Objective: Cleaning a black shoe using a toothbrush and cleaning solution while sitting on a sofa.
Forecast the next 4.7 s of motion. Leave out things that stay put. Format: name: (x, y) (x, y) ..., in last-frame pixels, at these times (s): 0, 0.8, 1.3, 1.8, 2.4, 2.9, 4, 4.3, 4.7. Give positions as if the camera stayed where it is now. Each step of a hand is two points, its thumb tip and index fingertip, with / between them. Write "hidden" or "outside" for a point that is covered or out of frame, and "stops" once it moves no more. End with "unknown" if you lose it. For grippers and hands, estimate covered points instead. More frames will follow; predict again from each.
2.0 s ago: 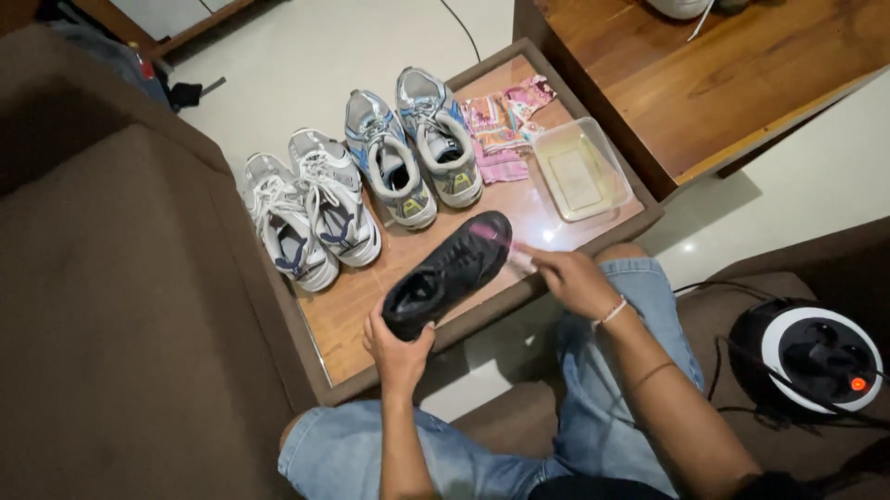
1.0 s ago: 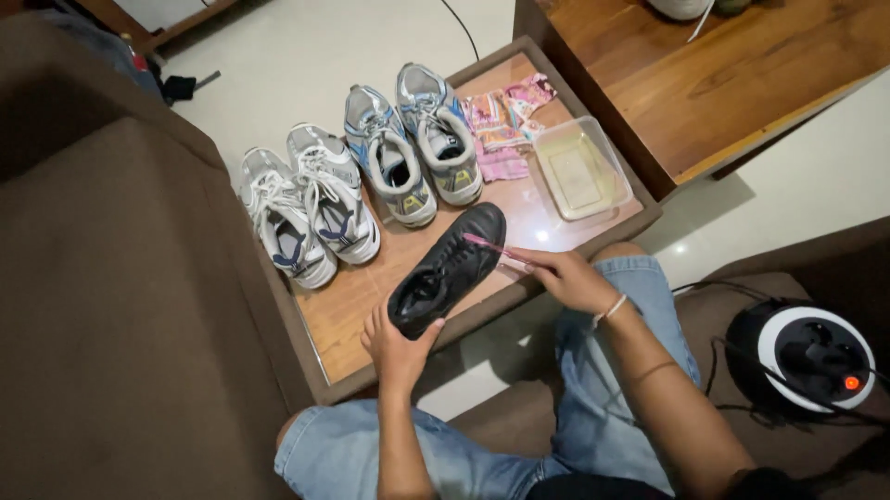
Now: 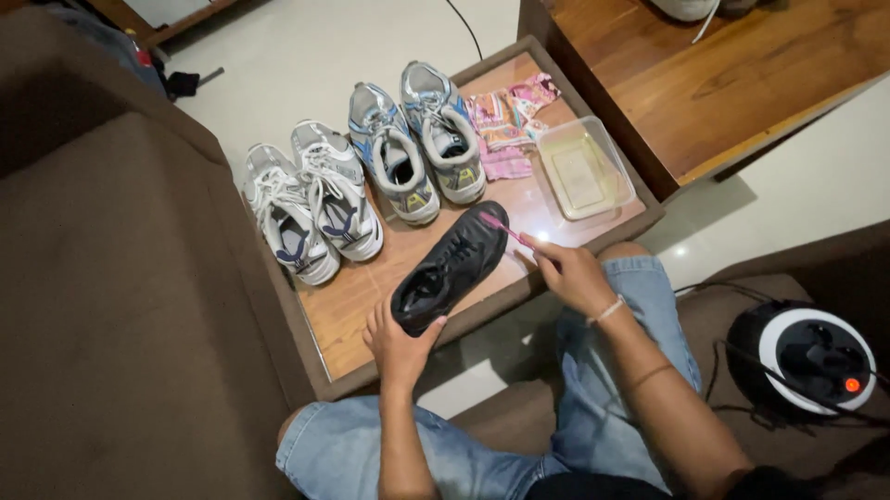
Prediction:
pink toothbrush: (516, 235) (506, 243) (523, 247) (586, 181) (515, 236) (507, 247) (513, 246) (519, 226) (486, 287)
left hand: (442, 321)/(395, 293) (444, 320)/(398, 290) (444, 319)/(395, 290) (446, 319)/(398, 290) (443, 318)/(395, 288) (445, 318)/(396, 291) (412, 311)/(414, 292) stops
right hand: (539, 260)/(522, 235) (534, 266)/(513, 243) (554, 255)/(542, 245) (599, 220)/(592, 191) (542, 259)/(520, 233) (539, 265)/(527, 255) (539, 281)/(523, 266) (543, 267)/(534, 257) (523, 293)/(500, 281)

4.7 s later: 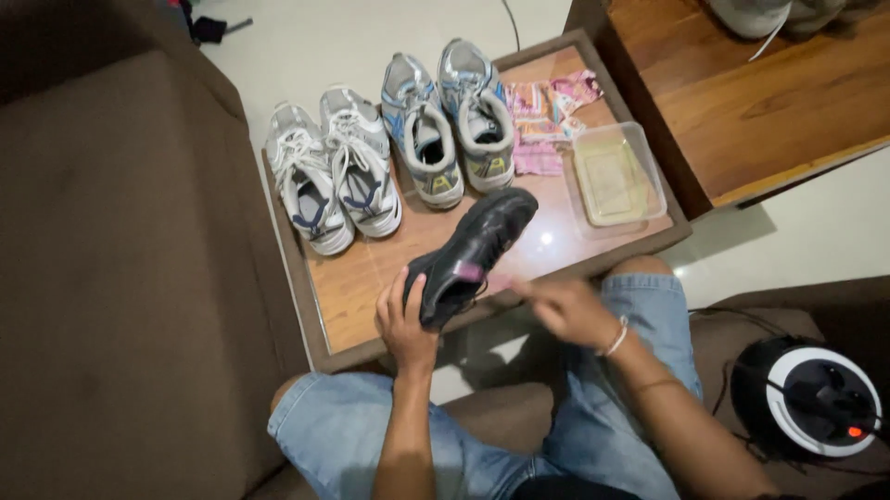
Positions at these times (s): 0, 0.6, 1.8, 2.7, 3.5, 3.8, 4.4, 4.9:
pink toothbrush: (501, 283) (523, 239) (490, 290) (532, 238) (519, 258) (514, 257) (506, 271) (485, 286)
left hand: (425, 295)/(425, 273) (413, 311)/(399, 274) (480, 312)/(414, 282) (459, 301)/(388, 274) (463, 307)/(391, 273) (467, 309)/(396, 271) (472, 314)/(407, 275) (471, 314)/(409, 276)
right hand: (537, 295)/(516, 280) (552, 274)/(535, 244) (532, 307)/(511, 286) (543, 280)/(533, 259) (545, 283)/(530, 272) (544, 282)/(529, 271) (535, 293)/(521, 282) (526, 304)/(508, 292)

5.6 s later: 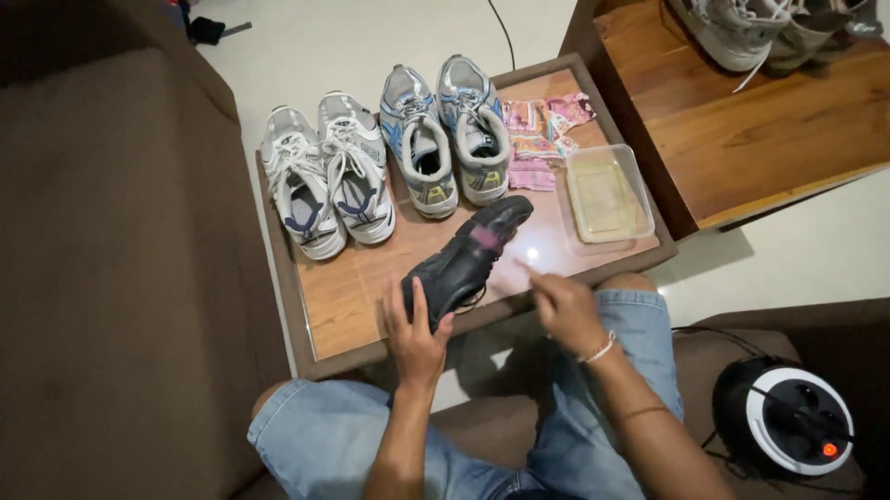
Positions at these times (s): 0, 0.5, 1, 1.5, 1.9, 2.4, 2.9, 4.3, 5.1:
pink toothbrush: (513, 258) (509, 265) (532, 229) (478, 297) (503, 271) (505, 276) (518, 251) (492, 295) (535, 242)
left hand: (454, 316)/(417, 279) (439, 318)/(417, 276) (445, 319)/(416, 279) (445, 321)/(416, 280) (449, 322)/(423, 284) (451, 323)/(426, 285) (452, 322)/(425, 284) (457, 317)/(401, 284) (456, 317)/(398, 282)
right hand: (540, 289)/(529, 273) (531, 293)/(520, 285) (544, 278)/(539, 271) (523, 311)/(510, 302) (532, 298)/(518, 285) (528, 299)/(511, 284) (539, 283)/(524, 265) (531, 310)/(513, 295) (550, 290)/(539, 268)

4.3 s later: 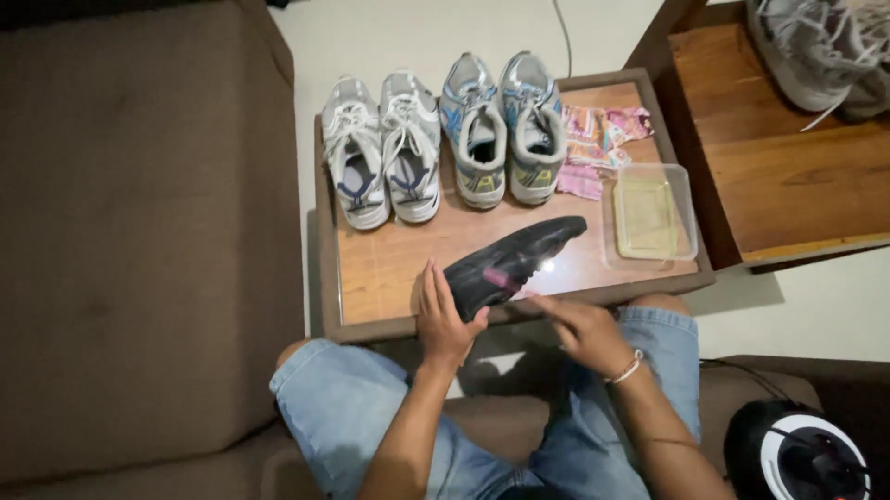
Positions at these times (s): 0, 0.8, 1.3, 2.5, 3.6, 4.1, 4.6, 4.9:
pink toothbrush: (523, 292) (575, 246) (521, 295) (594, 248) (536, 265) (524, 271) (521, 279) (530, 286)
right hand: (560, 312)/(544, 295) (581, 296)/(574, 272) (556, 319)/(542, 298) (621, 285)/(611, 267) (558, 302)/(543, 281) (542, 314)/(526, 286) (559, 313)/(546, 287) (566, 313)/(552, 297)

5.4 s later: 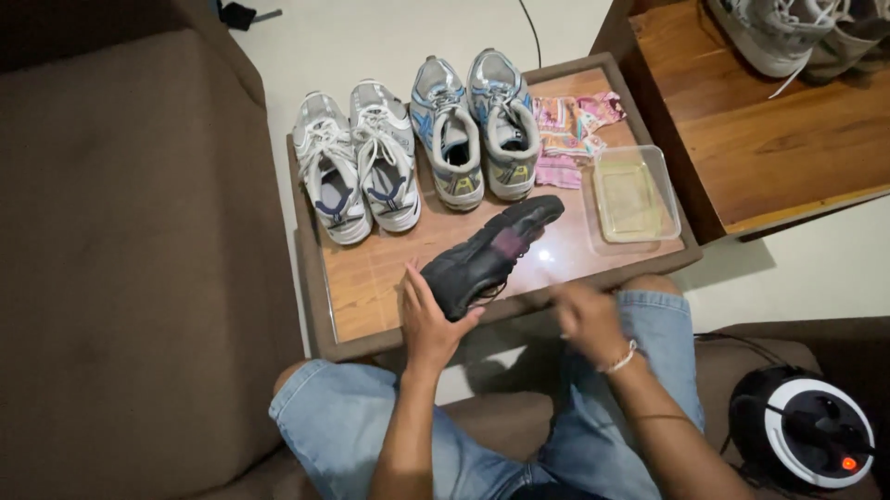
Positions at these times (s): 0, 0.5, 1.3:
left hand: (482, 308)/(407, 262) (461, 303)/(445, 266) (445, 289)/(421, 268)
right hand: (557, 305)/(542, 286) (574, 289)/(562, 278) (584, 287)/(567, 268)

